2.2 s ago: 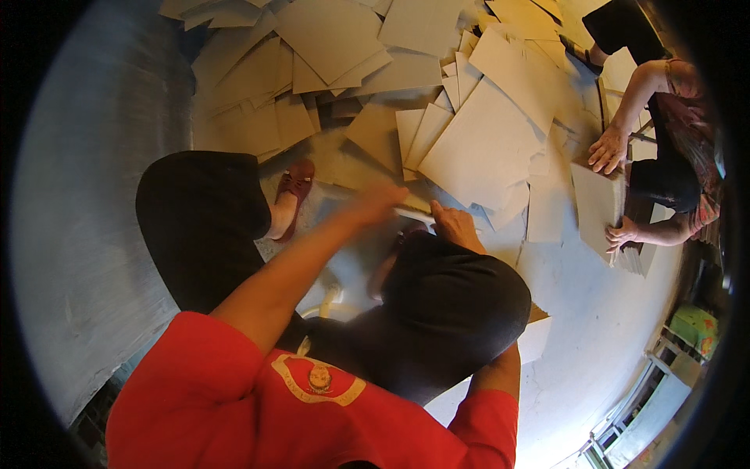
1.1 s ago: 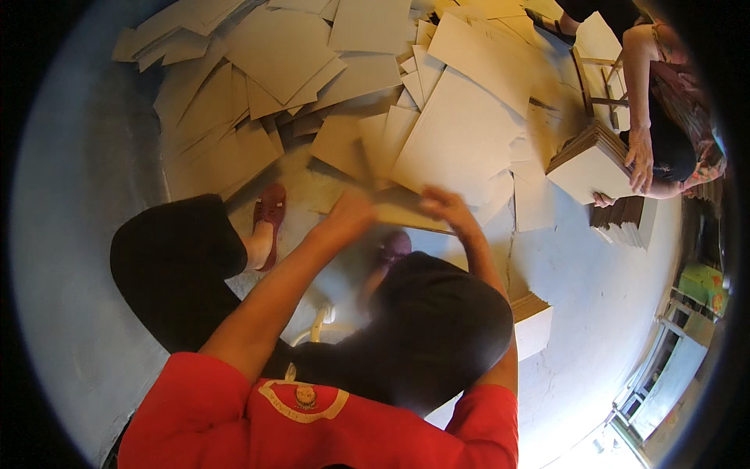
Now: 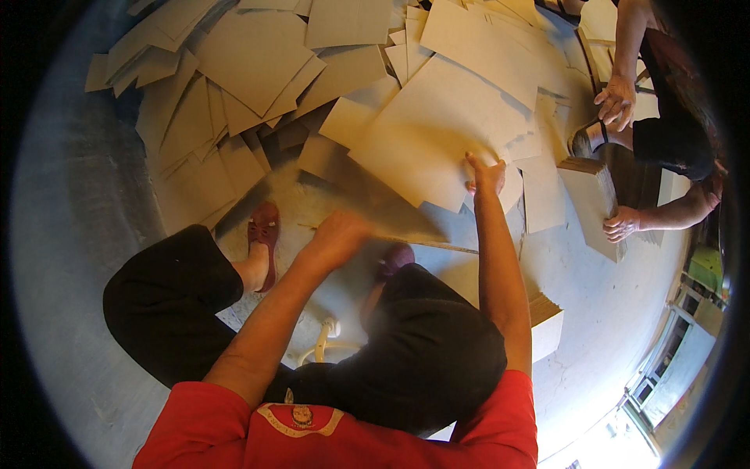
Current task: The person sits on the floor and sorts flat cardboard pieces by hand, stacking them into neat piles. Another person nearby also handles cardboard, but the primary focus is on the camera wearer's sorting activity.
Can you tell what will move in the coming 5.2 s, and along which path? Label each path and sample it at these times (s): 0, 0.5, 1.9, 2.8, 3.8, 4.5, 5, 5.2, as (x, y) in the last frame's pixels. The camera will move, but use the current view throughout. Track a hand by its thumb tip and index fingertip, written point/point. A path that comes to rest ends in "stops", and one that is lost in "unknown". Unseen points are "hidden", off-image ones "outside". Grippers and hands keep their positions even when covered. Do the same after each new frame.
stack of cardboard sheets: (393, 234) (395, 235) (389, 241) (381, 239) (365, 233) (383, 241) (392, 237) (393, 240)
bunch of large cardboard sheets: (436, 135) (441, 136) (398, 219) hidden hidden hidden hidden hidden
pair of cardboard sheets: hidden hidden (400, 160) (400, 160) (400, 160) (400, 160) (400, 160) (412, 175)
left hand: (353, 236)/(358, 237) (358, 234)/(363, 235) (364, 238)/(372, 234) (370, 243)/(382, 234) (372, 229)/(383, 197) (339, 218)/(338, 192) (383, 150)/(369, 117) (408, 139)/(395, 123)
right hand: (465, 152)/(495, 162) (496, 163)/(501, 164) (518, 256)/(506, 232) (536, 247)/(518, 245) (415, 249)/(415, 229) (401, 252)/(411, 244) (404, 253)/(407, 241) (400, 253)/(403, 239)

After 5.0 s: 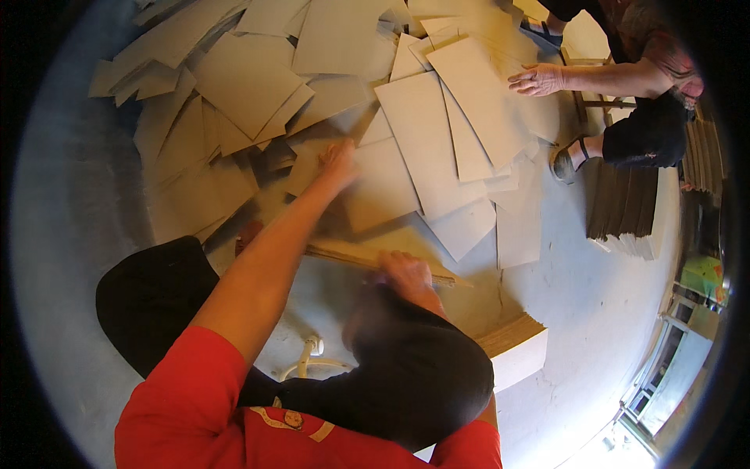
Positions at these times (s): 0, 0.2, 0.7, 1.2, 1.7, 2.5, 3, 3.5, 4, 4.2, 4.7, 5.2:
stack of cardboard sheets: (369, 257) (370, 259) (361, 253) (367, 253) (359, 252) (354, 265) (356, 265) (355, 265) stops
pair of cardboard sheets: (381, 183) (389, 196) (360, 167) (357, 201) (352, 206) (347, 242) hidden hidden hidden hidden hidden hidden
cardboard sheet: hidden hidden hidden (448, 197) (448, 197) (448, 197) (448, 197) (461, 175) (372, 243) (370, 247) hidden hidden
left hand: (361, 173)/(349, 141) (385, 162)/(373, 146) (310, 138)/(308, 126) (290, 172)/(300, 161) (318, 198)/(343, 151) (341, 265)/(347, 255) (331, 266)/(346, 263) (332, 266)/(346, 262) (348, 277)/(360, 272) (350, 268)/(365, 254) (344, 267)/(352, 256) (345, 264)/(348, 258)
right hand: (381, 272)/(384, 260) (377, 272)/(380, 259) (371, 276)/(379, 262) (377, 276)/(388, 258) (377, 273)/(386, 259) (377, 279)/(380, 273) (422, 226)/(439, 178) (468, 185)/(467, 160) (361, 246)/(362, 237) (368, 227)/(358, 228) (496, 194)/(485, 202) (463, 194)/(452, 194)

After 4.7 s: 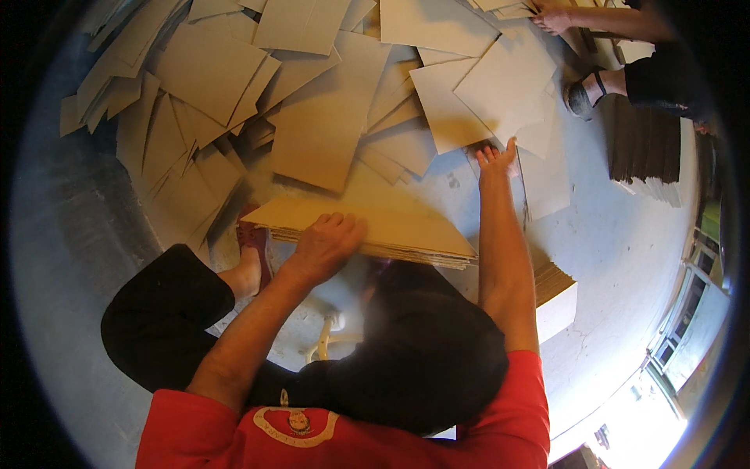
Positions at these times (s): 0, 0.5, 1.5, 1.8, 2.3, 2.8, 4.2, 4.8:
stack of cardboard sheets: (363, 232) (357, 232) (373, 230) (366, 227) (385, 233) (378, 228) (366, 227) (374, 229)
fanned bunch of cardboard sheets: (486, 94) (472, 94) (522, 167) (576, 174) (399, 152) (359, 203) hidden hidden
long cardboard sheet: (546, 174) (546, 174) (546, 174) (546, 174) (546, 174) (546, 174) (546, 174) (533, 208)
left hand: (351, 239)/(358, 226) (350, 236)/(353, 230) (357, 232)/(361, 226) (353, 232)/(357, 227) (349, 232)/(360, 216) (357, 235)/(380, 217) (352, 228)/(371, 210) (349, 233)/(365, 215)
right hand: (511, 137)/(500, 145) (475, 140)/(462, 141) (532, 209)/(528, 201) (563, 252)/(575, 245) (509, 178)/(506, 168) (441, 215)/(434, 213) (505, 201)/(504, 194) (543, 194)/(561, 200)

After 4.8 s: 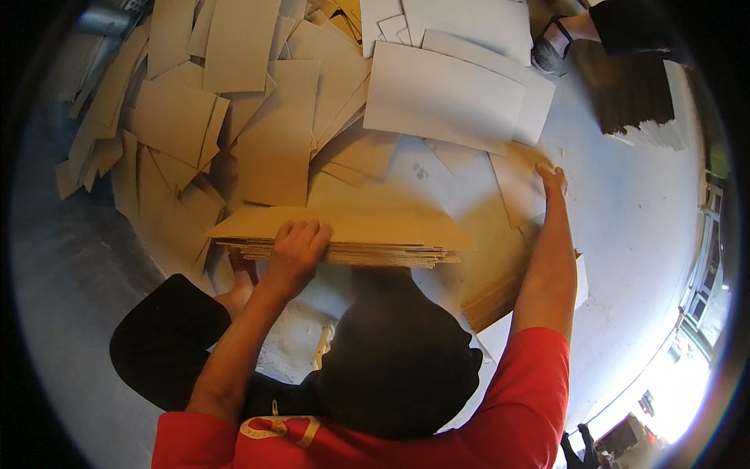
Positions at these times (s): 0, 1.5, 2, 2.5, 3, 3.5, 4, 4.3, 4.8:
long cardboard sheet: (524, 184) (381, 130) (324, 141) (347, 216) hidden hidden hidden hidden hidden
cardboard sheet: hidden hidden (451, 137) (451, 137) (445, 152) (432, 148) (429, 157) (423, 165) (448, 173)
left hand: (317, 245)/(327, 226) (327, 244)/(332, 226) (325, 251)/(339, 232) (318, 241)/(323, 225) (319, 251)/(324, 234) (321, 252)/(327, 234) (322, 250)/(327, 235) (322, 249)/(326, 234) (323, 256)/(327, 242)
right hand: (535, 167)/(557, 169) (415, 145)/(417, 128) (437, 193)/(409, 168) (460, 159)/(462, 149) (474, 148)/(490, 145) (467, 143)/(479, 136) (467, 151)/(478, 146) (462, 167)/(474, 162) (518, 186)/(520, 176)

